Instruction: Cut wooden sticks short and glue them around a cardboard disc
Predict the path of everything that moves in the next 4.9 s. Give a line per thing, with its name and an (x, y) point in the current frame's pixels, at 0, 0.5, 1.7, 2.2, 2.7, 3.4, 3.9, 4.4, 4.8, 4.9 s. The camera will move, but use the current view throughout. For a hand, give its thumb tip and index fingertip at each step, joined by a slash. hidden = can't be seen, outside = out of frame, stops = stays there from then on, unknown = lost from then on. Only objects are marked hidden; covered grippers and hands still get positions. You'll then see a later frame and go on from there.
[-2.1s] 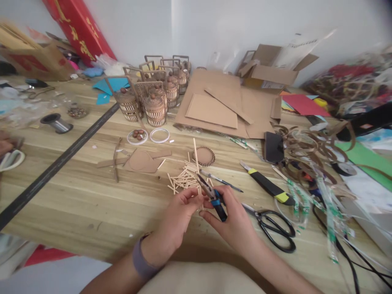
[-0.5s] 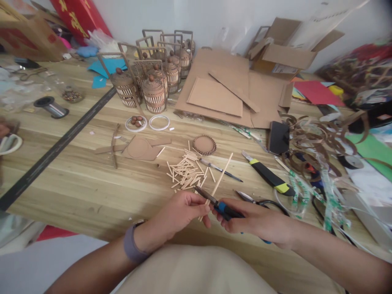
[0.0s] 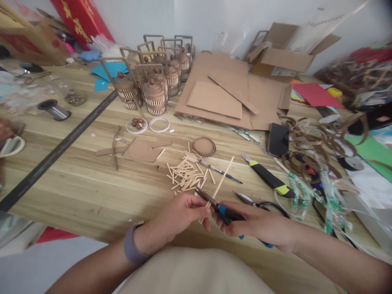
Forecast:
blue-handled pliers: (224, 212) (224, 211) (223, 211) (231, 208) (221, 184) (214, 183) (227, 188) (215, 190) (212, 191) (210, 192)
wooden chopstick: (218, 188) (219, 188) (219, 189) (202, 172) (229, 179) (230, 176) (223, 186) (209, 184) (200, 169) (200, 168)
left hand: (217, 211)/(216, 224) (220, 208)/(215, 225) (215, 204)/(207, 223) (196, 187)/(194, 204) (198, 191)/(203, 179) (195, 191)/(197, 200) (203, 183)/(203, 195) (212, 196)/(209, 206) (209, 182)/(206, 186) (211, 182)/(208, 187)
right hand: (229, 233)/(216, 226) (229, 231)/(217, 227) (228, 231)/(219, 224) (231, 221)/(223, 216) (218, 186)/(215, 181) (212, 184)/(213, 184) (216, 190)/(216, 191) (209, 195)/(203, 187) (201, 197)/(204, 178) (202, 196)/(203, 178)

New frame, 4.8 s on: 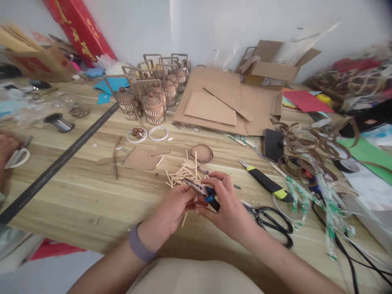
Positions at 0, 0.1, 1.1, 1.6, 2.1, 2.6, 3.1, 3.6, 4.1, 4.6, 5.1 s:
blue-handled pliers: (209, 197) (207, 197) (227, 216) (224, 214) (224, 214) (224, 214) (220, 215) (222, 218) (225, 213) (215, 198) (209, 193)
wooden chopstick: (197, 175) (197, 175) (213, 195) (215, 195) (216, 195) (217, 195) (214, 196) (214, 200) (203, 186) (218, 192) hidden
left hand: (206, 188)/(204, 192) (208, 188)/(205, 192) (214, 211)/(215, 220) (216, 212)/(218, 224) (215, 211)/(215, 229) (215, 212)/(214, 232) (208, 212)/(207, 227) (212, 212)/(208, 228) (198, 199)/(198, 213) (190, 203)/(197, 205) (186, 201)/(193, 203)
right hand: (199, 203)/(201, 184) (200, 202)/(200, 184) (224, 237)/(219, 229) (223, 234)/(218, 229) (224, 233)/(220, 229) (223, 233)/(218, 229) (217, 226)/(213, 228) (221, 235)/(215, 230) (218, 219)/(218, 220) (209, 196)/(211, 196) (207, 193)/(210, 193)

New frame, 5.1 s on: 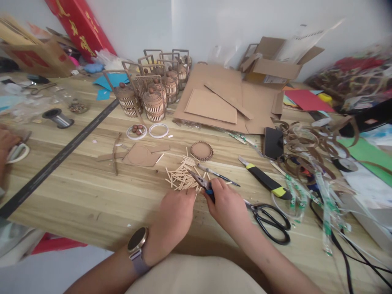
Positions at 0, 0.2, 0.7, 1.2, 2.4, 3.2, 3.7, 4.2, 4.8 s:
blue-handled pliers: (209, 190) (208, 189) (203, 185) (217, 194) (208, 194) (223, 212) stops
wooden chopstick: hidden hidden hidden (204, 203) hidden (211, 197) (213, 199) stops
left hand: (186, 198)/(192, 200) (184, 196)/(192, 198) (185, 194)/(191, 199) (203, 190)/(198, 200) (210, 188)/(209, 194) (213, 206)/(214, 218) (217, 207)/(216, 224) (215, 208)/(214, 223) (211, 208)/(209, 219)
right hand: (206, 190)/(209, 190) (206, 189)/(209, 189) (205, 186)/(207, 186) (209, 196)/(207, 195) (198, 201)/(201, 176) (220, 227)/(213, 223) (220, 227)/(211, 223) unknown

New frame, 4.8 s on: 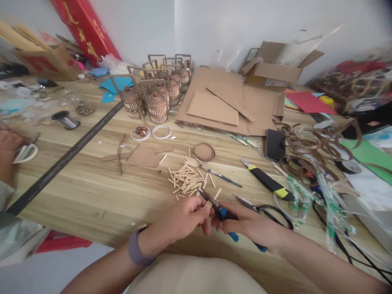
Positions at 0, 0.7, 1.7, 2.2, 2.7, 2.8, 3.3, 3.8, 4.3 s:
blue-handled pliers: (224, 213) (224, 214) (224, 215) (235, 208) (212, 198) (212, 196) (228, 193) (217, 192) (218, 195)
left hand: (214, 207)/(212, 218) (215, 206)/(211, 222) (214, 205)/(210, 221) (195, 194)/(195, 207) (191, 204)/(196, 206) (191, 203)/(197, 204) (197, 189)/(197, 199) (212, 200)/(209, 206) (214, 200)/(212, 205)
right hand: (221, 228)/(215, 224) (223, 229)/(218, 225) (221, 231)/(215, 225) (224, 211)/(223, 209) (211, 200)/(211, 199) (211, 199)/(210, 199) (217, 193)/(219, 197) (208, 198)/(207, 189) (209, 196)/(207, 187)

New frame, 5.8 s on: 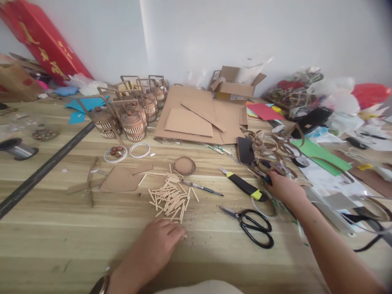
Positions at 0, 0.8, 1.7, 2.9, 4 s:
blue-handled pliers: (267, 177) (370, 148) (238, 177) (233, 240) (222, 225)
green-printed plastic chopstick wrapper: hidden (292, 150) (216, 195) (268, 168) (268, 168)
wooden chopstick: hidden hidden hidden (145, 199) (222, 245)
wooden chopstick: hidden hidden hidden (146, 201) (211, 224)
left hand: (179, 233)/(185, 236) (179, 235)/(187, 230) (202, 225)/(197, 242) (116, 172)/(120, 178) (183, 219)/(189, 217)
right hand: (268, 184)/(265, 181) (372, 132)/(363, 118) (226, 173)/(224, 180) (223, 234)/(227, 241) (219, 227)/(221, 234)

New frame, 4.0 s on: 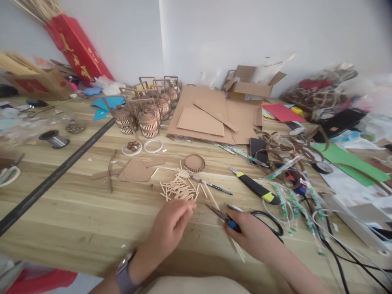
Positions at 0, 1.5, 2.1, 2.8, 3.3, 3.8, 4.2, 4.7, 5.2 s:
blue-handled pliers: (230, 222) (231, 212) (223, 203) (208, 213) (208, 225) (216, 209) (207, 207) (225, 227) hidden
pile of short wooden sticks: (179, 188) (169, 183) stops
wooden chopstick: (233, 240) (233, 240) (213, 193) (193, 191) (192, 183) (179, 178) (192, 185) (202, 194) (209, 199)
left hand: (192, 209)/(198, 209) (180, 201)/(186, 197) (207, 215)/(213, 219) (204, 206)/(202, 212) (200, 206)/(200, 216) (191, 194)/(191, 201) (198, 200)/(201, 207) (202, 212)/(203, 231) (209, 219)/(210, 241)
right hand: (227, 224)/(228, 231) (228, 213)/(229, 219) (209, 202)/(214, 211) (197, 222)/(196, 203) (198, 223)/(197, 223) (201, 223)/(207, 209) (198, 221)/(202, 205) (231, 248)/(220, 240) unknown

